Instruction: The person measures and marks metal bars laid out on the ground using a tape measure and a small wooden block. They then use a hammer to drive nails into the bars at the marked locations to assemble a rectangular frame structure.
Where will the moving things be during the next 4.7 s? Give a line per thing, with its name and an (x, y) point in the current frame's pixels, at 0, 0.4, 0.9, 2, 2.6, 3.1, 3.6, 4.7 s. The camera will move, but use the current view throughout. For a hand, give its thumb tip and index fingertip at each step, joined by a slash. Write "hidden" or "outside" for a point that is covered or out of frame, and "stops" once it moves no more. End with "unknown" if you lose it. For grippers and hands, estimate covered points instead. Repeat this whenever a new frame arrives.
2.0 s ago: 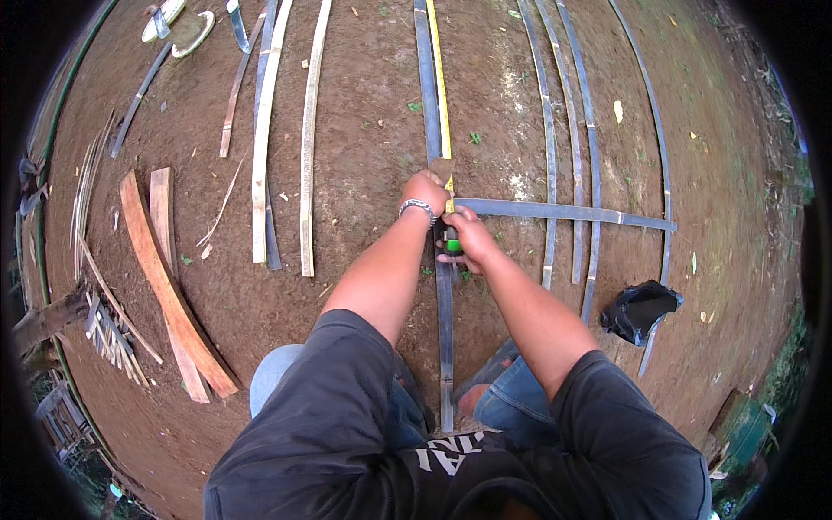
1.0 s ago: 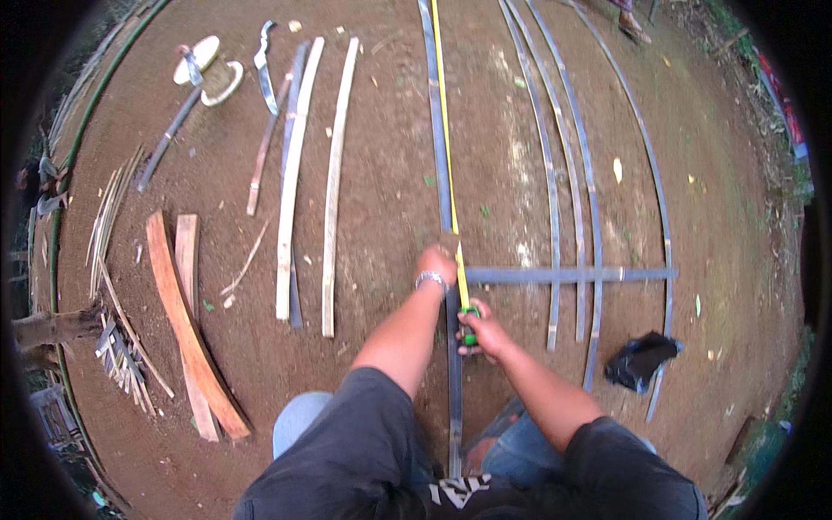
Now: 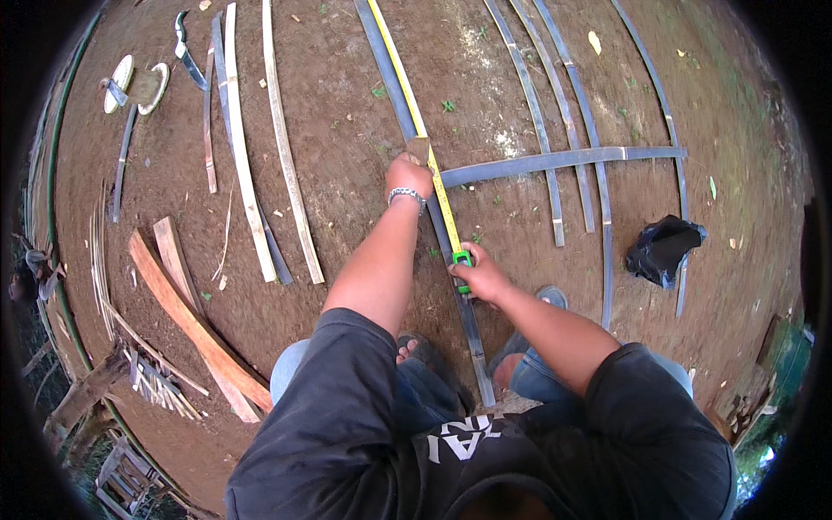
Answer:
green tape measure: (463, 268) (461, 265) (465, 277) (473, 286) (471, 272) (475, 262) (474, 262) (470, 258)
wooden-handled hatchet hammer: (416, 152) (395, 163) (403, 210) (435, 224) (408, 250) (410, 245) (408, 244) (396, 228)
short grey crossbar: (562, 159) (557, 160) (557, 180) (572, 188) (575, 183) (578, 202) (578, 202) (559, 204)
left hand: (431, 170)/(416, 166) (416, 172)/(399, 167) (421, 222)/(400, 218) (437, 243)/(426, 226) (424, 243)/(428, 228) (423, 244)/(431, 225) (425, 245)/(432, 225) (416, 221)/(410, 206)
right hand: (450, 268)/(458, 250) (449, 266)/(457, 246) (452, 278)/(460, 257) (457, 285)/(465, 266) (460, 276)/(472, 253) (463, 265)/(473, 240) (462, 264)/(473, 242) (458, 259)/(468, 240)

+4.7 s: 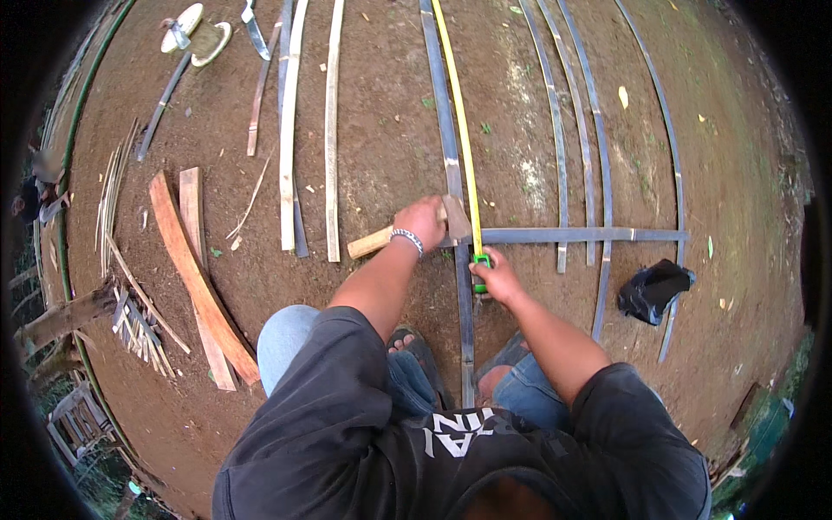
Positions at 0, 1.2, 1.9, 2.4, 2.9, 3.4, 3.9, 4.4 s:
wooden-handled hatchet hammer: (422, 225) (439, 220) stops
left hand: (442, 222)/(439, 208) (441, 235)/(430, 222) stops

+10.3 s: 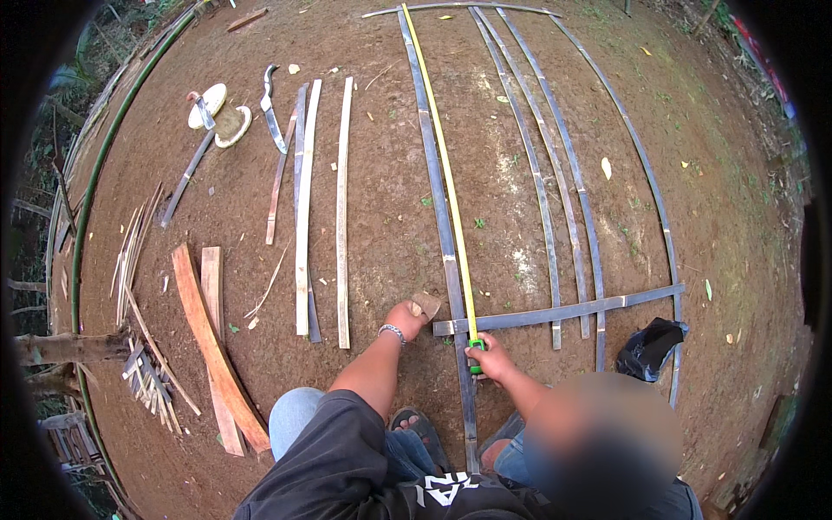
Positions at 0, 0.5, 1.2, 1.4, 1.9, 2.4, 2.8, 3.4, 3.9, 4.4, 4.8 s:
left hand: (426, 318)/(417, 312) (431, 317)/(422, 313) (431, 316)/(423, 311) (423, 317)/(414, 310) (440, 320)/(426, 309) (444, 327)/(426, 310) stops

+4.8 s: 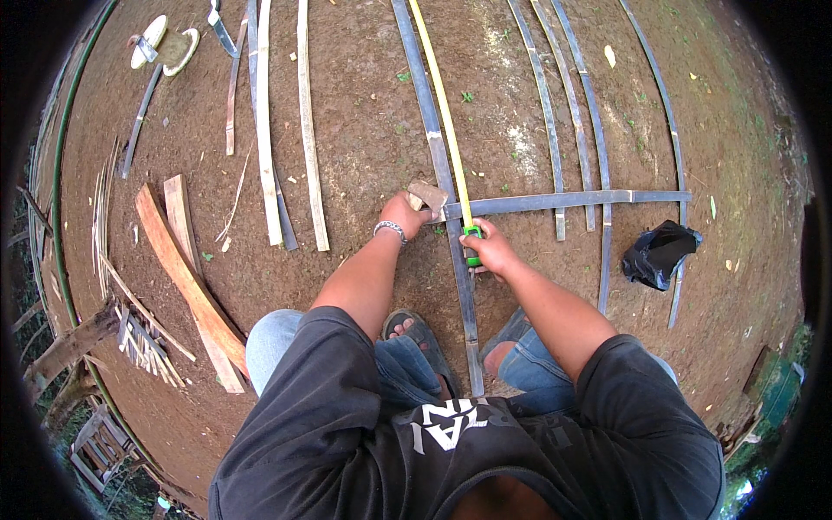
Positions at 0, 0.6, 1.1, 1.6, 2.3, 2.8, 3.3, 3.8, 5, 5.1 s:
green tape measure: (473, 240) (471, 241) (501, 236) (556, 198) (598, 329) (580, 329) stops
wooden-handled hatchet hammer: (421, 198) (419, 197) (421, 200) (417, 206) (404, 222) (397, 229) (581, 235) (678, 275) (649, 294) (648, 291)
black plastic bag: (659, 253) (659, 253) (659, 253) (659, 253) (659, 253) (659, 253) (659, 253) (659, 253) (623, 257) (623, 252)
left hand: (434, 217)/(411, 204) (434, 215)/(414, 203) (431, 215)/(408, 204) (433, 217)/(408, 213) (427, 218)/(399, 217) (420, 203)/(398, 207) (596, 233)/(583, 220) (634, 284)/(636, 273) (618, 265)/(618, 252) (620, 264)/(619, 252)
right hand: (460, 239)/(470, 220) (461, 239)/(466, 227) (490, 233)/(493, 215) (553, 190)/(568, 155) (595, 341)/(613, 307) (581, 317)/(602, 289) (568, 274)/(567, 259) (658, 271)/(665, 282) (628, 285)/(632, 288) (627, 287)/(631, 290)

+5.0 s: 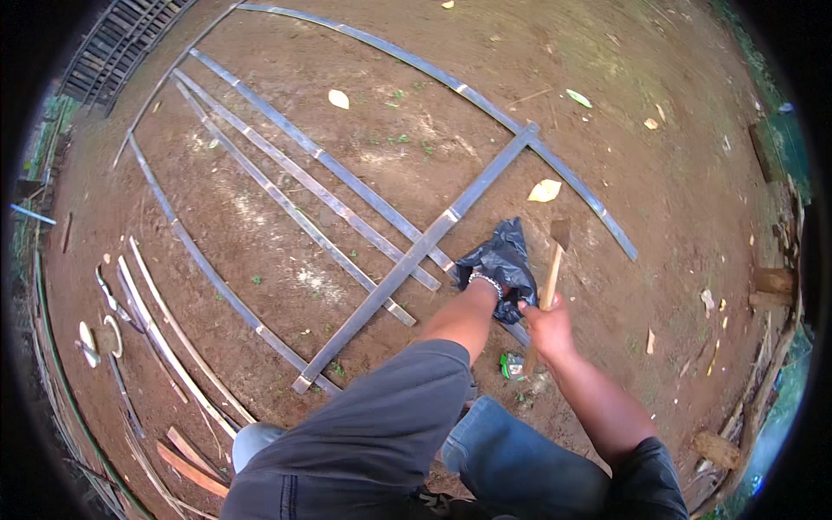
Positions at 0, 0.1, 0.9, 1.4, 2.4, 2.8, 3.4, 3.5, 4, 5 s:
wooden-handled hatchet hammer: (550, 283) (547, 282) (569, 262) (605, 243) (338, 314) (336, 314) (341, 354) (343, 359) (333, 365) (331, 362)
short grey crossbar: (422, 247) (422, 247) (422, 247) (422, 247) (405, 260) (408, 258) stops
left hand: (511, 269)/(506, 253) (510, 267)/(505, 252) (506, 295)/(506, 289) (354, 363)/(359, 363) (315, 371)/(312, 371) (318, 368)/(312, 367) stops
right hand: (513, 301)/(526, 294) (514, 303)/(527, 296) (542, 275)/(553, 269) (571, 279)/(581, 261) (335, 333)/(339, 326) (334, 334)/(338, 328) (354, 376)/(350, 359) (365, 377)/(352, 356) (362, 371)/(336, 358) (360, 372)/(335, 358)

